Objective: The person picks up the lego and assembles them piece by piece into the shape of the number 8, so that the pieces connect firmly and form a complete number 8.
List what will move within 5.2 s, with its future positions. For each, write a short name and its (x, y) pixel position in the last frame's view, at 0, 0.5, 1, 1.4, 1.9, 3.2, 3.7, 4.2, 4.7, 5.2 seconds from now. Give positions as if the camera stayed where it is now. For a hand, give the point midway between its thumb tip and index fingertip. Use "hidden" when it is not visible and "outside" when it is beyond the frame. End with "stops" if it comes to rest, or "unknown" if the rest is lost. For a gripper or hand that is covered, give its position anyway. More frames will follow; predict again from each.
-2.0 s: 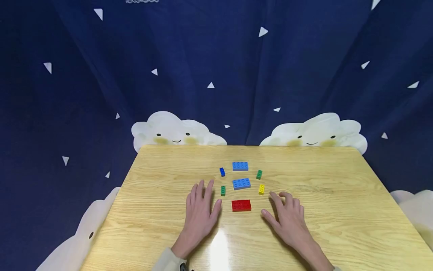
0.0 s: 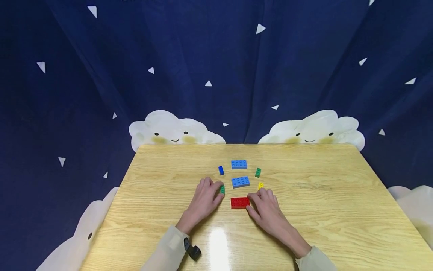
small green lego brick: (223, 190) (224, 191) (229, 195) (231, 196) stops
left hand: (225, 190) (228, 192) (232, 195) (234, 196) stops
right hand: (249, 202) (250, 201) (249, 201) (249, 200) (249, 200) (249, 200) (249, 200) (249, 200) (250, 199) (254, 193)

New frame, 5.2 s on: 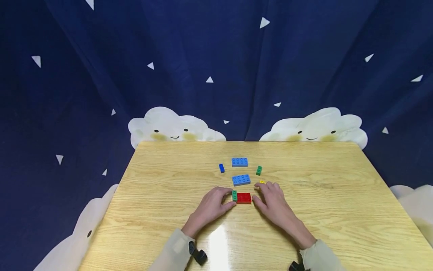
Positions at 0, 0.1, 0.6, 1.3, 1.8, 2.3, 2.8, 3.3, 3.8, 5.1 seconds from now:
small yellow lego brick: (262, 181) (262, 181) (262, 181) (262, 185) (262, 186) (259, 189) (251, 194) stops
right hand: (255, 191) (257, 190) (262, 184) (264, 186) (264, 187) (260, 190) (253, 196) stops

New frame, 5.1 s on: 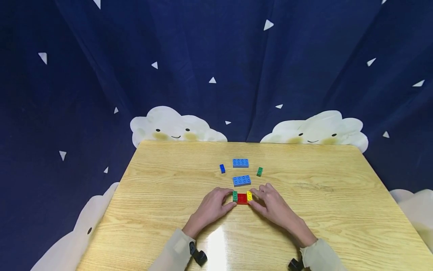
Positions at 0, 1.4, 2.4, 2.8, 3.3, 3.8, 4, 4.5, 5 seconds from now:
left hand: (237, 198) (234, 187) (239, 179) (238, 178) (236, 177) (238, 182) (239, 184) stops
right hand: (251, 197) (252, 195) (252, 193) (252, 192) (252, 191) (251, 191) (251, 190) (251, 190) (251, 187)

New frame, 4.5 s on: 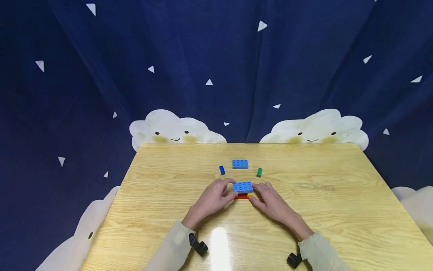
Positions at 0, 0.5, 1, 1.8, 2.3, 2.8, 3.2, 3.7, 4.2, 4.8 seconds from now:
left hand: (239, 188) (238, 188) (239, 188) (239, 188) (238, 188) (238, 188) (237, 187) (226, 174) (223, 169) (224, 169)

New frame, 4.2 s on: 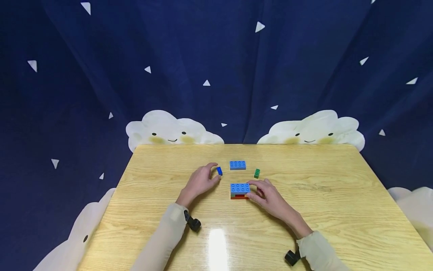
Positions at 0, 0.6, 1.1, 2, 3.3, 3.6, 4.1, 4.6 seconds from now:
small dark blue lego brick: (219, 171) (220, 171) (220, 173) (225, 178) (233, 185) stops
left hand: (221, 170) (222, 170) (222, 172) (228, 179) (236, 186) stops

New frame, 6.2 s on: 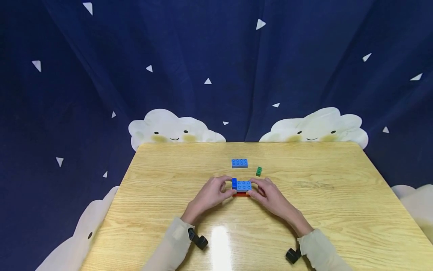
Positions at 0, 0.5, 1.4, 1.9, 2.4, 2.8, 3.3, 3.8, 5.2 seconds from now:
small green lego brick: (259, 172) (259, 172) (259, 171) (259, 172) (258, 178) (255, 179) (251, 181) stops
right hand: (249, 187) (255, 178) (260, 171) (260, 172) (259, 178) (256, 180) (253, 181) stops

